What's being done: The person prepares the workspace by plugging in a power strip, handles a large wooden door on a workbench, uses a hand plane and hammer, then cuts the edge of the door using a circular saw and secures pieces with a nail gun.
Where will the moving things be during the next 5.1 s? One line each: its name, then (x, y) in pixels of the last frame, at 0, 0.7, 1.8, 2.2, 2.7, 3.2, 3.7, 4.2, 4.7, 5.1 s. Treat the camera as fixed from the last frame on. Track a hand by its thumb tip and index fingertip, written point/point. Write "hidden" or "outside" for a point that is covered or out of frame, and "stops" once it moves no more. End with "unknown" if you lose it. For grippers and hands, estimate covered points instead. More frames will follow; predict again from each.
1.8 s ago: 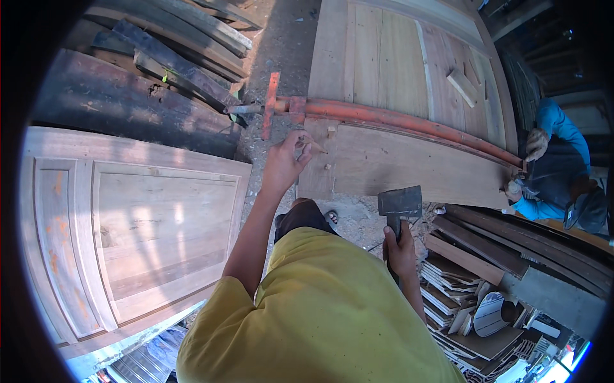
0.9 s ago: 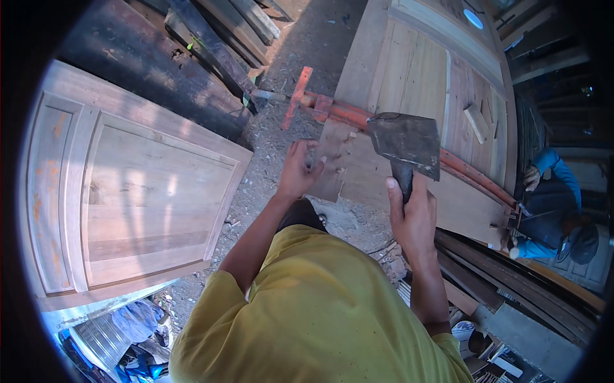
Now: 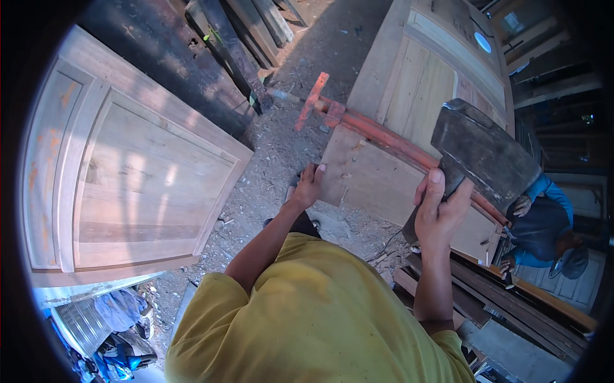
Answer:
black heavy hammer: (465, 172) (370, 181) (432, 113) stops
long red bar clamp: (408, 149) (408, 149) (415, 143) (423, 158) (426, 152) (417, 165) (423, 160) (441, 160) (436, 178) (432, 172)
left hand: (321, 167)/(318, 171) (322, 168)/(318, 173) (288, 100)/(282, 110) (277, 112)/(271, 121) (236, 56)/(248, 52) (254, 115)/(257, 142) (269, 69)/(282, 90) (244, 56)/(259, 67) (267, 88)/(271, 110) (265, 90)/(266, 109)
right hand: (415, 171)/(423, 166) (367, 187)/(379, 184) (354, 96)/(371, 87) (292, 83)/(323, 70) (301, 87)/(325, 80) (336, 129)/(353, 122) (331, 117)/(340, 110) (357, 147)/(359, 141) (362, 149)/(364, 145) (421, 175)/(430, 189)

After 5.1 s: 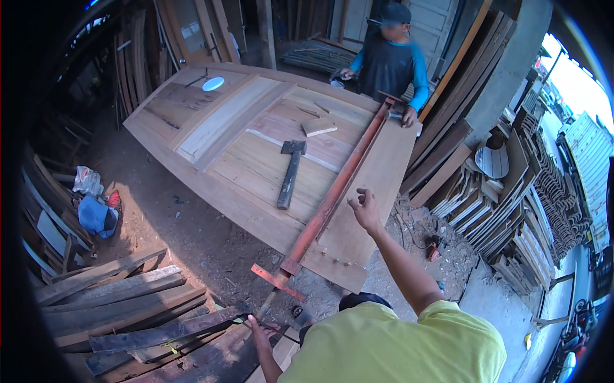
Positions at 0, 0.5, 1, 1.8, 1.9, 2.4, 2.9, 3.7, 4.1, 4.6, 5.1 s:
long red bar clamp: (342, 182) (343, 187) (331, 183) (293, 248) (296, 275) (316, 375) outside (228, 367) (199, 377) (186, 364) (192, 364)
left hand: (248, 316)/(264, 316) (248, 322)/(257, 326) (230, 324)/(240, 328) outside outside outside unknown
right hand: (348, 198)/(360, 189) (346, 166)/(370, 153) (343, 145)/(359, 131) (288, 201)/(293, 174) (278, 226)/(279, 197) (285, 371)/(268, 354) (285, 368)/(275, 350) (241, 330)/(241, 329) (242, 321)/(240, 318) (273, 315)/(273, 312) (308, 319)/(307, 312)

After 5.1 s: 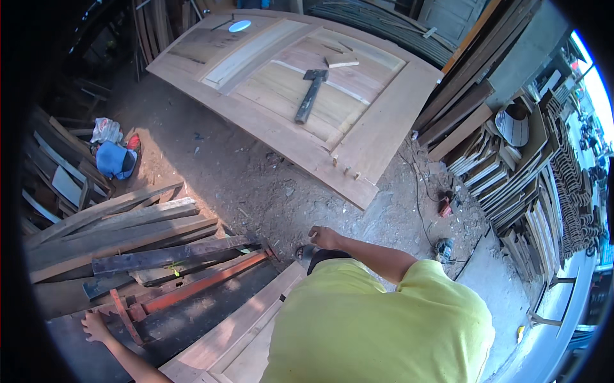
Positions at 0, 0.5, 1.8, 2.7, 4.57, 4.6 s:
red and grey circular saw: (446, 203) (446, 203) (446, 203) (446, 203) (481, 155) (483, 151)
left hand: (94, 311)/(86, 310) (236, 236)/(226, 224) (313, 176)/(306, 175) (413, 98)/(407, 88) (420, 123)/(415, 125) (418, 128)/(415, 133)
right hand: (312, 241)/(311, 236) (410, 271)/(411, 268) (440, 197)/(438, 195) (445, 216)/(445, 217) (478, 159)/(483, 155) (482, 153)/(488, 150)

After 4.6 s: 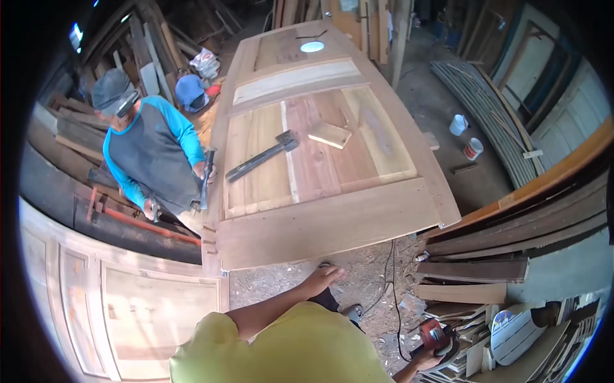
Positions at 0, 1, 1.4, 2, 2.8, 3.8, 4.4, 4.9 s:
red and grey circular saw: (437, 340) (448, 307) (418, 248) (397, 211) (406, 208) (411, 210) stops
left hand: (338, 265)/(340, 266) (369, 271)/(370, 268) (410, 213)/(408, 209) (399, 174)/(399, 176) (411, 169)/(408, 174) (415, 169)/(411, 174) stops
right hand: (432, 341)/(445, 343) (431, 324)/(449, 315) (406, 247)/(422, 252) (382, 191)/(401, 203) (391, 190)/(409, 198) (395, 190)/(412, 199) (398, 189)/(416, 198) (398, 190)/(417, 198)

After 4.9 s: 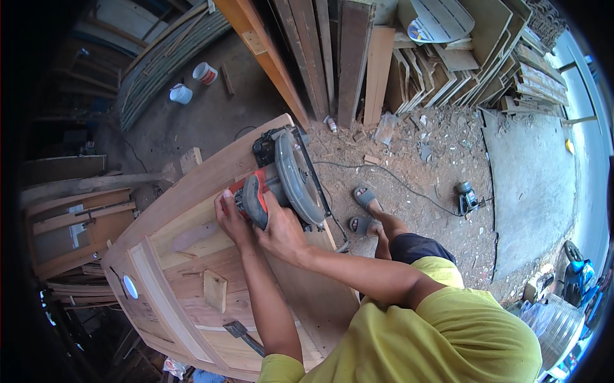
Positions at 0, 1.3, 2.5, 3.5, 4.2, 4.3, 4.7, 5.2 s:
red and grey circular saw: (279, 184) (278, 181) (274, 166) (265, 151) (260, 145) (260, 143) (250, 145) (256, 140)
left hand: (225, 192)/(232, 190) (224, 193)/(230, 190) (220, 181)/(228, 179) (216, 161)/(221, 161) (213, 187)/(208, 186) (223, 211)/(216, 210) (325, 258)/(300, 258) (396, 246)/(378, 252)
right hand: (258, 226)/(263, 196) (257, 225)/(262, 193) (254, 210)/(255, 181) (245, 183)/(248, 154) (240, 172)/(245, 147) (240, 170)/(245, 146) (237, 165)/(240, 137) (225, 178)/(232, 152)

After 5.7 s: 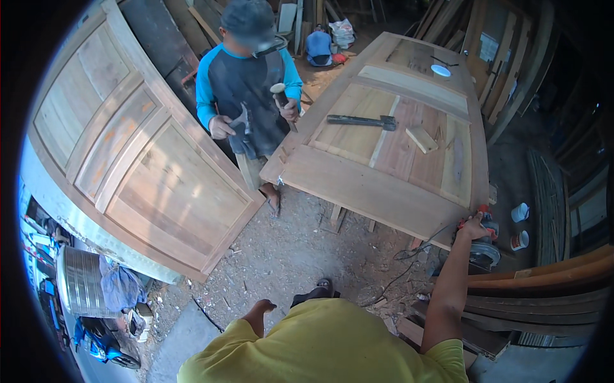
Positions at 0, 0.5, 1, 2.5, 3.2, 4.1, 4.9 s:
left hand: (281, 306)/(275, 305) (298, 301)/(294, 299) (292, 334)/(290, 332) (295, 335)/(293, 332) stops

